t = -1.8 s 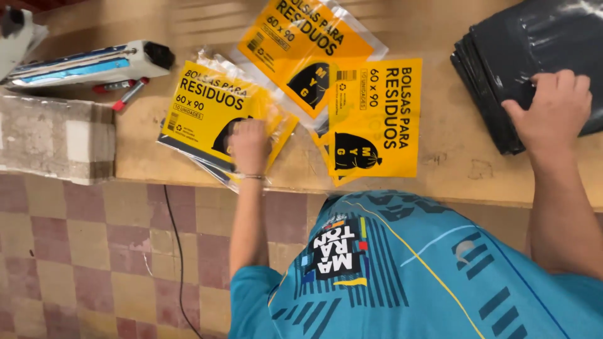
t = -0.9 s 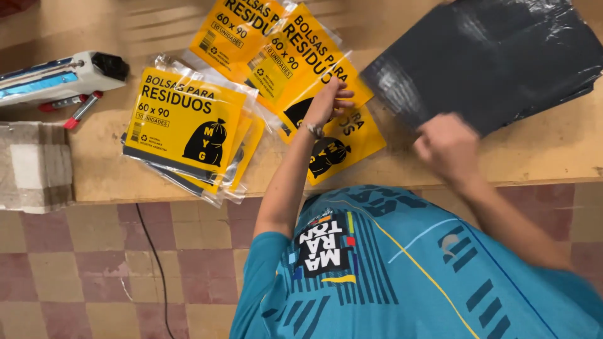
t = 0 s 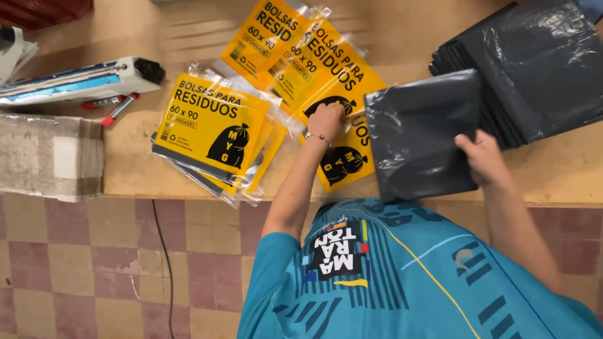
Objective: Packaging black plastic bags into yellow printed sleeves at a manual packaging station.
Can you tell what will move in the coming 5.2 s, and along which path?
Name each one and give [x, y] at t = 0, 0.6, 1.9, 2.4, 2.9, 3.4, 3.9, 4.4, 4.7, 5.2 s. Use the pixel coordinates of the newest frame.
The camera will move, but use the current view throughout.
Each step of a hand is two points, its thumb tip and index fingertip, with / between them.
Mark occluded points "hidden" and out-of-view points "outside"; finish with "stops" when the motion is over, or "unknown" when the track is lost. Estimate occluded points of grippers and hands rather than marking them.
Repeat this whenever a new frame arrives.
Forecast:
yellow printed sleeve: [325, 73] [327, 69] [319, 69] [320, 69] [316, 66] [314, 67] [343, 104] [367, 142] [232, 107] [210, 123]
folded black plastic bags: [424, 135] [408, 136] [415, 137] [409, 140] [372, 146] [356, 155] [360, 162] hidden hidden hidden
left hand: [343, 120]/[341, 120] [350, 135]/[344, 107] [358, 106]/[347, 109] [350, 100]/[349, 102] [346, 110]/[344, 110] [340, 115]/[339, 114] [318, 169]/[316, 170] [326, 171]/[331, 150] [169, 143]/[181, 124] [243, 147]/[237, 142]
right hand: [458, 134]/[459, 136] [437, 134]/[438, 136] [443, 132]/[442, 136] [439, 135]/[439, 139] [386, 136]/[383, 137] [375, 96]/[385, 91] [397, 142]/[409, 141] [396, 167]/[395, 168] [458, 105]/[470, 84] [512, 96]/[512, 93]

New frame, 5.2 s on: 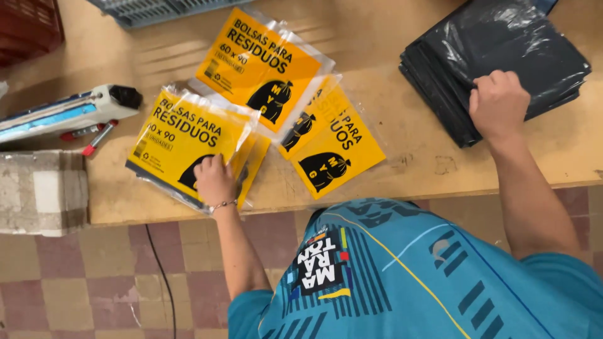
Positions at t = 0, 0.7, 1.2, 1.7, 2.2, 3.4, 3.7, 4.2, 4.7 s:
yellow printed sleeve: [262, 69] [262, 67] [257, 62] [287, 79] [286, 79] [293, 80] [314, 79] [350, 130] [168, 118]
folded black plastic bags: [499, 58] [367, 149] [366, 155] [395, 138] [387, 125] [343, 146] [344, 151] hidden hidden
left hand: [227, 164]/[220, 159] [306, 111]/[295, 107] [289, 90]/[290, 92] [317, 112]/[312, 117] [319, 111]/[317, 113] [307, 141]/[290, 138] [299, 146]/[294, 144] [358, 196]/[330, 162] [122, 165]/[128, 163]
right hand: [478, 89]/[477, 85] [370, 165]/[373, 166] [383, 152]/[402, 141] [428, 143]/[425, 136] [410, 135]/[413, 133] [352, 83]/[357, 81] [373, 113]/[382, 113] [383, 156]/[387, 165] [459, 103]/[465, 81]

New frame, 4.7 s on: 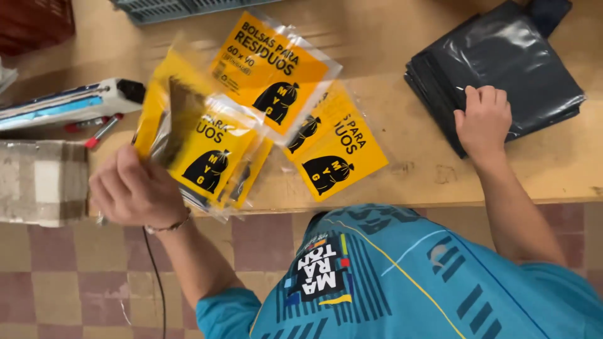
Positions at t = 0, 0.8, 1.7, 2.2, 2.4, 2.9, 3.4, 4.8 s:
yellow printed sleeve: [174, 108] [189, 145] [189, 145] [189, 145] [189, 145] [189, 145] [189, 145] hidden
yellow printed sleeve: [271, 73] [268, 69] [288, 67] [297, 81] [295, 76] [301, 74] [330, 102] [196, 142]
folded black plastic bags: [499, 71] [384, 138] [385, 148] [390, 133] [376, 143] [344, 152] [347, 159] hidden
left hand: [127, 151]/[133, 150] [300, 118]/[294, 108] [317, 105]/[316, 107] [325, 107]/[322, 116] [321, 103]/[319, 110] [319, 122]/[318, 123] [311, 174]/[311, 169] [254, 155]/[240, 156]
right hand: [463, 113]/[470, 91] [371, 174]/[372, 170] [406, 147]/[401, 135] [417, 137]/[418, 133] [400, 146]/[402, 144] [366, 102]/[375, 99] [387, 135]/[399, 137] [460, 116]/[455, 114]

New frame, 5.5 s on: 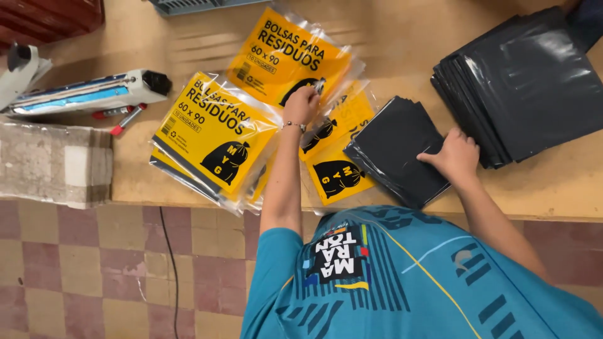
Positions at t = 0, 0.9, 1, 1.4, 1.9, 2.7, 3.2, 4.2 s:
yellow printed sleeve: [290, 64] [319, 82] [317, 80] [331, 74] [339, 87] [316, 177] [199, 129] [229, 119]
folded black plastic bags: [399, 151] [407, 140] [398, 142] [368, 157] [368, 159] hidden hidden hidden
left hand: [320, 97]/[318, 99] [342, 114]/[341, 115] [348, 111]/[342, 112] [350, 121]/[350, 120] [319, 155]/[317, 151] [295, 180]/[303, 170] [215, 164]/[216, 164] [198, 94]/[189, 91]
right hand: [418, 158]/[452, 139] [429, 147]/[432, 141] [422, 151]/[425, 146] [384, 123]/[393, 117] [399, 122]/[407, 124] [390, 204]/[379, 213] [231, 107]/[215, 81] [241, 95]/[229, 86]

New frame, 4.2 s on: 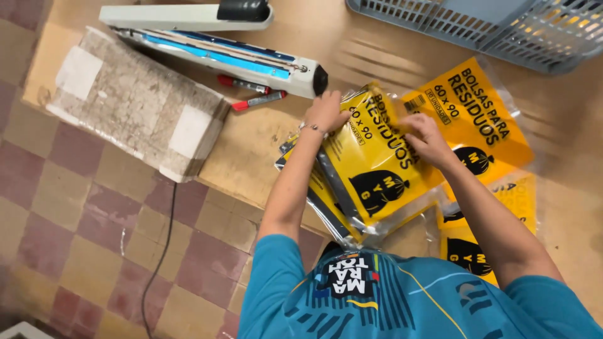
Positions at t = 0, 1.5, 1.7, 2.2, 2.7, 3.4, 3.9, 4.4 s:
yellow printed sleeve: [377, 155] [342, 176] [328, 206] [355, 159] outside outside outside hidden
stack of filled yellow packs: [363, 168] [341, 183] [327, 210] [354, 165] outside outside outside hidden
left hand: [353, 114]/[339, 103] [316, 192]/[303, 192] [298, 228]/[294, 221] [329, 201]/[310, 173] outside [470, 246]/[472, 236] [521, 296]/[518, 284] [528, 221]/[523, 234]
right hand: [404, 137]/[396, 123] [340, 184]/[352, 167] [348, 218]/[344, 202] [409, 190]/[402, 150] outside outside outside [560, 317]/[555, 285]

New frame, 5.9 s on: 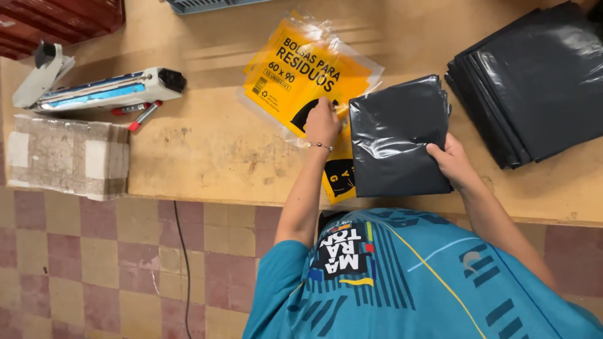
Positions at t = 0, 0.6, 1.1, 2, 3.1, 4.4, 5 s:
yellow printed sleeve: [309, 80] [303, 83] [303, 84] [301, 79] [346, 125] [224, 155] [225, 152]
folded black plastic bags: [399, 137] [408, 143] [409, 135] [381, 140] [369, 176] hidden hidden
folded black plastic bags: [532, 80] [532, 80] [532, 80] [532, 80] [532, 80] [543, 89] [419, 152]
left hand: [331, 113]/[330, 111] [327, 115]/[324, 117] [334, 115]/[330, 118] [333, 112]/[328, 111] [331, 196]/[330, 194] [283, 165]/[281, 170] [347, 127]/[335, 118]
right hand: [429, 142]/[428, 132] [440, 148]/[441, 145] [439, 139]/[440, 136] [409, 142]/[411, 138] [406, 158]/[411, 161] [528, 128]/[526, 126] [402, 187]/[402, 181]

